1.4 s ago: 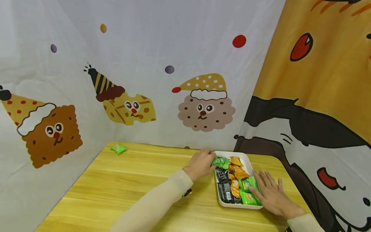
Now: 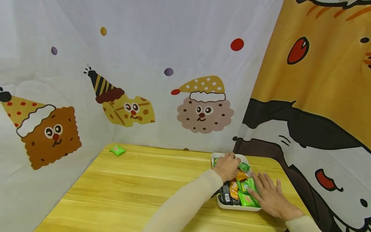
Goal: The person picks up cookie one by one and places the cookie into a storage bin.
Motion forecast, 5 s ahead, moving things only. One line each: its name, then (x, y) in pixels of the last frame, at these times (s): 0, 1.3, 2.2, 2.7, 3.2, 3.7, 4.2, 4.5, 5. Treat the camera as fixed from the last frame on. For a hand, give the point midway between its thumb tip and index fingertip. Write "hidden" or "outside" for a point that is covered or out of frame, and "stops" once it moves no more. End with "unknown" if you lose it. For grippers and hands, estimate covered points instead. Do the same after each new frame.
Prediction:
light green cookie packet: (118, 151) (118, 151) (118, 151) (118, 149) (122, 153) (124, 156) (124, 157) (124, 157) (127, 158)
left hand: (241, 167) (172, 157) (129, 154) (123, 155) (122, 156) (122, 158) (124, 156) (124, 158) (126, 158)

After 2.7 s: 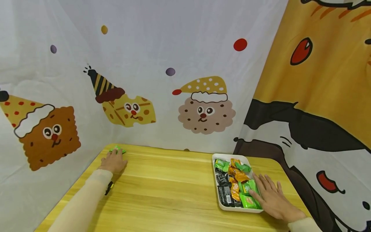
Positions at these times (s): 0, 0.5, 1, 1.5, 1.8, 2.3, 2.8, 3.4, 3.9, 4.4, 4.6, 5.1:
light green cookie packet: (118, 150) (123, 154) (124, 157) (124, 157) (125, 158) (128, 158) (136, 158) (156, 158) (177, 160) (201, 162) (211, 164) (226, 170)
left hand: (123, 156) (122, 157) (122, 158) (124, 157) (124, 158) (126, 159) (136, 159) (157, 158) (178, 160) (203, 163) (213, 165) (228, 171)

